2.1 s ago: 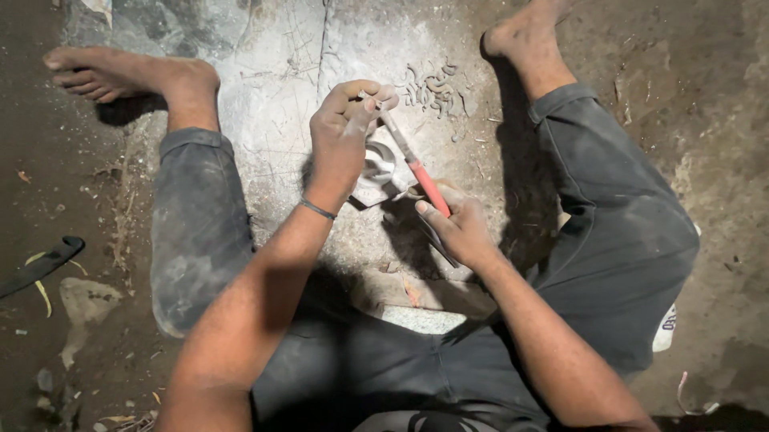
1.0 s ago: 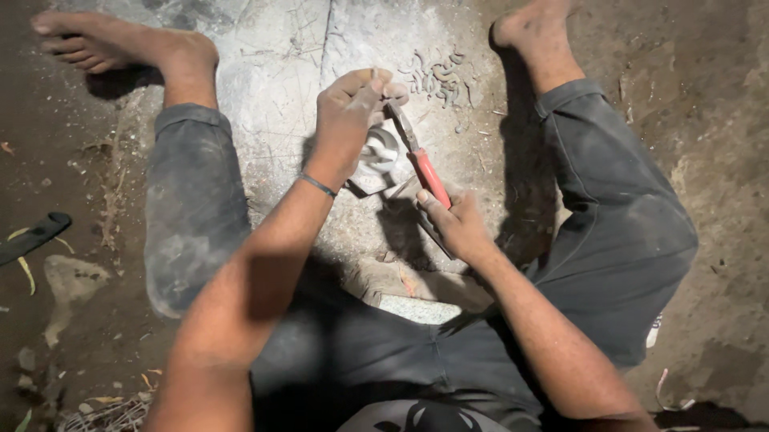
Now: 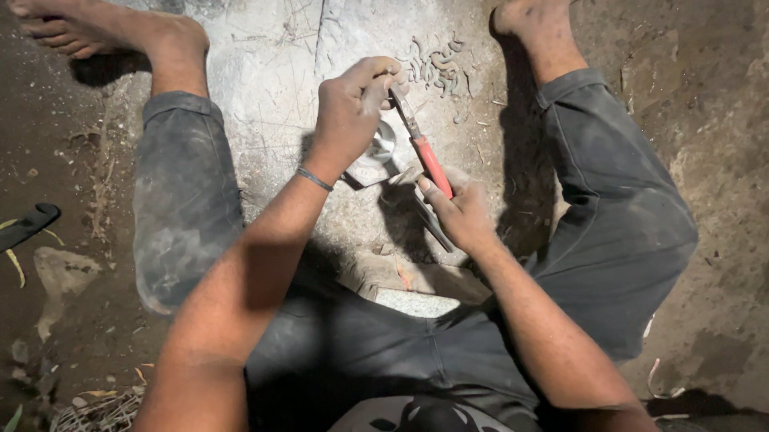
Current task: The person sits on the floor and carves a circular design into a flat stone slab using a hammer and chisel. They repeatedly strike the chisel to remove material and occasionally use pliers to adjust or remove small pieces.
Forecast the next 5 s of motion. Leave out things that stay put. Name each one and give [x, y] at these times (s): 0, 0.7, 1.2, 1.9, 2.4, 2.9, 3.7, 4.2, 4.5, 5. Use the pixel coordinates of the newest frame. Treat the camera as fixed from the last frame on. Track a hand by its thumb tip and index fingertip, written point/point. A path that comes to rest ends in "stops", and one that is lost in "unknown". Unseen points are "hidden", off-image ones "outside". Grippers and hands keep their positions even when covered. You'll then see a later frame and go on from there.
red-handled pliers: [422, 145] [429, 145] [444, 135] [444, 138] [439, 144] [421, 191] [432, 160] [428, 158] [424, 160] [409, 168]
short copper wire piece: [390, 84] [378, 68] [386, 94] [381, 105] [381, 105] [352, 64] [394, 93] [397, 91] [396, 95] [384, 99]
left hand: [389, 82]/[400, 67] [381, 74]/[390, 71] [382, 70]/[392, 92] [386, 77]/[392, 96] [385, 82]/[390, 102] [344, 44]/[356, 57] [392, 81]/[404, 78] [398, 87]/[403, 86] [396, 93]/[401, 89] [388, 86]/[386, 94]
right hand: [425, 185]/[425, 180] [427, 186]/[428, 180] [458, 174]/[456, 143] [462, 174]/[457, 148] [462, 183]/[456, 159] [424, 227]/[424, 213] [431, 204]/[428, 189] [429, 199]/[425, 189] [424, 200]/[421, 195] [408, 208]/[404, 203]

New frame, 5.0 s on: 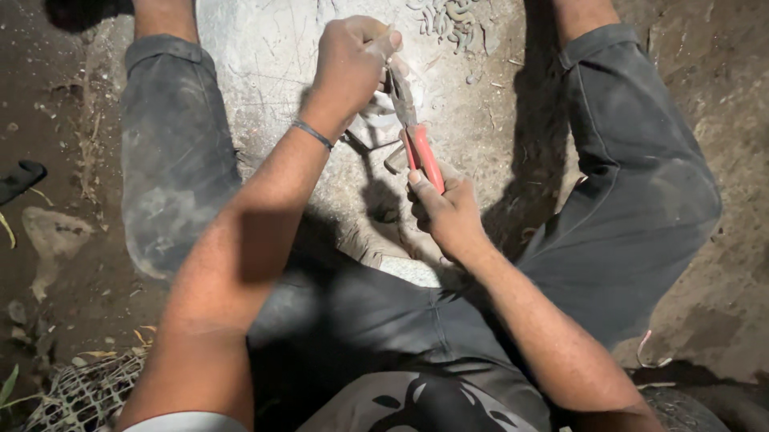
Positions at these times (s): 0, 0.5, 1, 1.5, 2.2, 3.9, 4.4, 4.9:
red-handled pliers: [416, 133] [410, 178] [419, 167] [379, 201] [368, 203] stops
short copper wire piece: [390, 54] [347, 28] [372, 19] [386, 44] [405, 91] [431, 104] hidden hidden
left hand: [396, 38]/[393, 48] [338, 4]/[354, 16] [373, 32]/[391, 21] [384, 51]/[402, 42] [394, 97]/[393, 93] [402, 88]/[399, 70] unknown
right hand: [414, 177]/[409, 172] [408, 220]/[406, 222] [423, 211]/[418, 201] [397, 232]/[406, 218] [417, 183]/[429, 177] [432, 112]/[433, 107] [406, 132]/[412, 128] [404, 144]/[409, 140]

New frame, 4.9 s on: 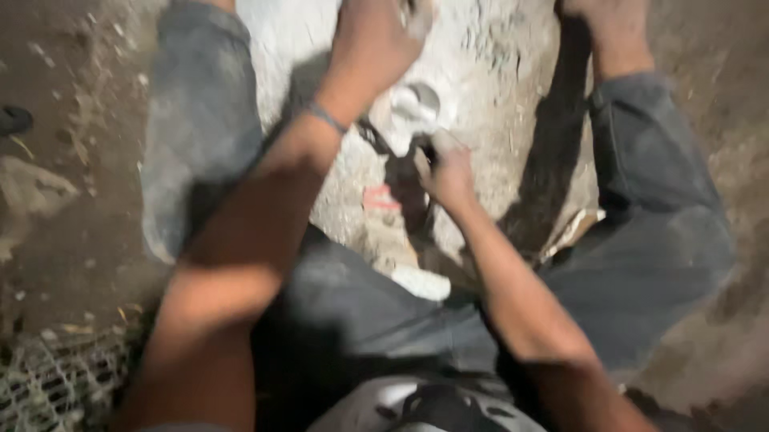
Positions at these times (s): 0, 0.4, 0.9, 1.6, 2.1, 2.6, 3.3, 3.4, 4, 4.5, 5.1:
small steel hammer: [430, 198] [430, 198] [430, 198] [430, 198] [465, 160] [480, 149] [496, 118] [498, 114] [467, 120] [463, 128] [461, 129]
short copper wire piece: hidden hidden [446, 48] [455, 52] [433, 84] [432, 100] [436, 95] [434, 95] [433, 97] stops
right hand: [428, 145]/[434, 142] [432, 134]/[442, 135] [425, 172]/[439, 165] [389, 201]/[393, 185] [425, 176]/[444, 182] [441, 159]/[448, 166] [461, 138]/[457, 145] [465, 140]/[457, 150] [446, 131]/[442, 149] stops

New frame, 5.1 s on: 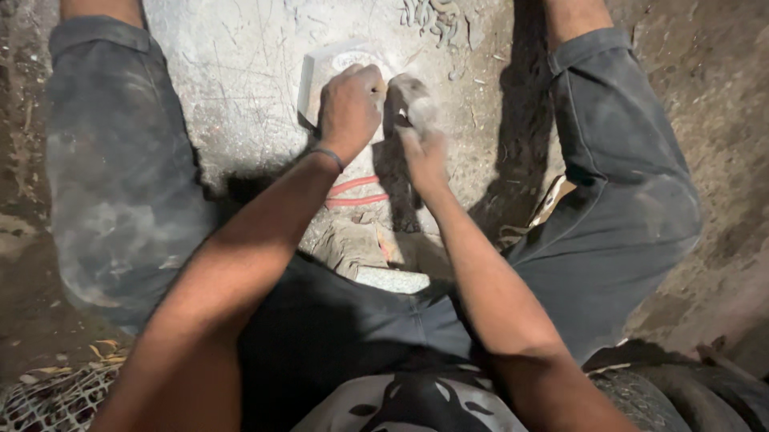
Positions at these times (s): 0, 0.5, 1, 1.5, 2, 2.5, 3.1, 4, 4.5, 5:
small steel hammer: [416, 118] [422, 126] [430, 122] [435, 119] [430, 121] [443, 162] stops
short copper wire piece: [390, 88] [392, 90] [395, 88] [398, 87] [397, 86] [419, 111] hidden hidden hidden hidden
left hand: [374, 94]/[377, 93] [378, 95]/[377, 94] [377, 99]/[382, 93] [372, 102]/[387, 96] [376, 106]/[381, 103] [407, 95]/[407, 94] [392, 71]/[403, 71] [324, 29]/[324, 25] [336, 49]/[339, 43] [344, 76]/[358, 63]
right hand: [407, 121]/[407, 136] [408, 125]/[410, 149] [412, 128]/[410, 137] [413, 128]/[414, 146] [408, 134]/[407, 147] [435, 123]/[444, 106] [433, 101]/[439, 97] [372, 104]/[379, 96] [367, 97]/[374, 91] [360, 93]/[366, 97]

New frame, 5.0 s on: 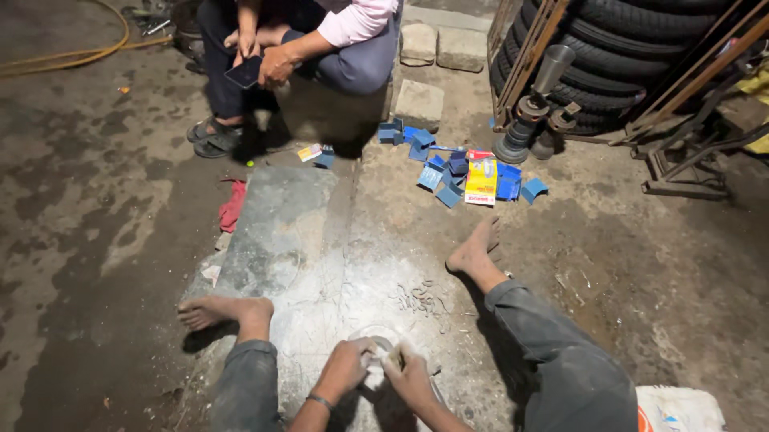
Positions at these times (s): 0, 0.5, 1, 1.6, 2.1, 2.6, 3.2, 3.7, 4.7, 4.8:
red-handled pliers: outside outside [417, 385] [405, 350] [406, 348] [410, 341] [413, 343] [408, 357] [400, 367] [397, 366]
short copper wire piece: hidden [363, 343] [361, 327] [357, 303] [366, 314] [370, 321] stops
left hand: [371, 357]/[378, 348] [368, 343]/[366, 339] [359, 311]/[364, 306] [358, 304]/[367, 300] [357, 303]/[368, 308] [363, 308]/[370, 317] [365, 310]/[374, 321] [364, 306]/[371, 318] [357, 302]/[385, 330] [358, 301]/[388, 330]
right hand: [386, 368]/[391, 371] outside/[406, 431] [426, 405]/[445, 421] [414, 381]/[415, 367] [413, 377]/[415, 363] [438, 379]/[428, 351] [436, 373]/[434, 354] [415, 383]/[418, 373] [400, 401]/[409, 418] [396, 399]/[405, 415]

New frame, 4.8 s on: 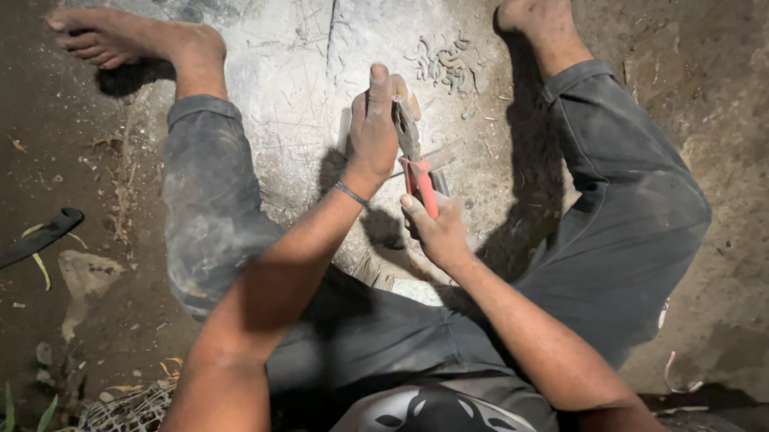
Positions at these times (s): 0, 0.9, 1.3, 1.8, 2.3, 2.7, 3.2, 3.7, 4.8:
red-handled pliers: [417, 168] [435, 165] [432, 159] [428, 169] [419, 171] [432, 164] [450, 158] [401, 207] [384, 214]
small steel hammer: [439, 181] [439, 181] [439, 181] [439, 181] [439, 181] [439, 181] [439, 181] [439, 181] [445, 158]
short copper wire piece: [396, 101] [376, 101] [385, 115] [393, 110] [390, 107] [393, 106] [395, 103] [398, 99] [404, 129]
left hand: [373, 70]/[410, 119] [358, 61]/[372, 118] [384, 73]/[379, 115] [392, 79]/[378, 116] [386, 79]/[387, 113] [384, 83]/[390, 103] [402, 118]/[383, 114] [387, 104]/[390, 96] [397, 135]/[392, 138]
right hand: [405, 200]/[411, 215] [429, 192]/[432, 176] [433, 189]/[437, 174] [422, 201]/[422, 195] [413, 203]/[417, 207] [422, 194]/[430, 194] [441, 188]/[451, 209] [418, 240]/[426, 232] [435, 177]/[442, 177]

